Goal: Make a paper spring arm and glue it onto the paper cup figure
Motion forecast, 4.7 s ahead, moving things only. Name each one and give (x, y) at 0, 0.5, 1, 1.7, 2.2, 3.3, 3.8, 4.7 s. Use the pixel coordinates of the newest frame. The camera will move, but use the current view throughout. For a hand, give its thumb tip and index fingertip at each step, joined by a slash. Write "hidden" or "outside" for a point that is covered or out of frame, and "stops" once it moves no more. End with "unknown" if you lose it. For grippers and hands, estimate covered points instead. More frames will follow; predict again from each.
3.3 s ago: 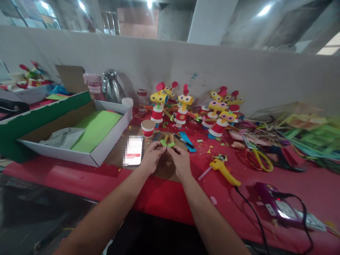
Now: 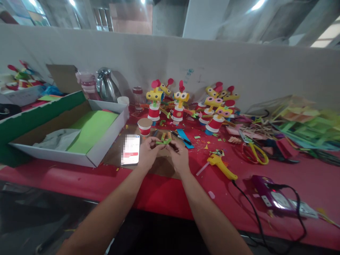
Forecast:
left hand: (166, 143)/(161, 140) (166, 143)/(161, 137) (166, 144)/(162, 140) (167, 145)/(165, 142) (166, 142)/(163, 143) (159, 136)/(161, 140) (163, 140)/(164, 141) (167, 144)/(162, 141)

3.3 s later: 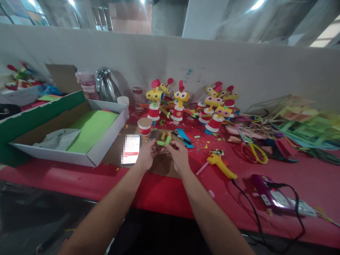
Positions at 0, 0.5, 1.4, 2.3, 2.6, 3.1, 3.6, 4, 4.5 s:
left hand: (160, 136)/(162, 140) (163, 139)/(164, 141) (167, 143)/(162, 141) (165, 141)/(161, 140) (167, 141)/(166, 137) (166, 142)/(164, 140) (164, 141)/(162, 140) (166, 143)/(165, 139) (167, 143)/(164, 140)

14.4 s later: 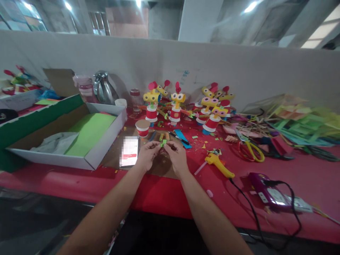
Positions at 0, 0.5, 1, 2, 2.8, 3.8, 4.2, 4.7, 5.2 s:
right hand: (166, 143)/(166, 141) (166, 143)/(164, 141) (166, 143)/(165, 139) (164, 144)/(163, 140) (165, 143)/(162, 139) (165, 146)/(161, 142) (170, 146)/(171, 133) (220, 166)/(219, 159) unknown

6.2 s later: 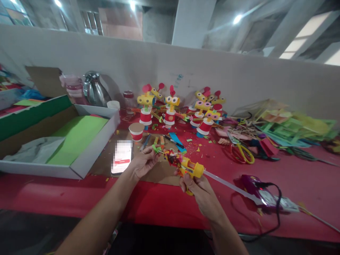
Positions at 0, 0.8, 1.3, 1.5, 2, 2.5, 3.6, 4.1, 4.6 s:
yellow hot glue gun: (186, 166) (178, 171) (177, 171) (177, 173) (176, 174) (175, 173) (212, 163) (219, 163) (220, 166)
right hand: (186, 170)/(183, 185) (177, 178)/(172, 168) (177, 177)/(172, 166) (177, 178)/(171, 172) (176, 179)/(172, 170) (176, 179)/(172, 171) (210, 159)/(209, 170) (221, 162)/(224, 170) (158, 151)/(164, 143)

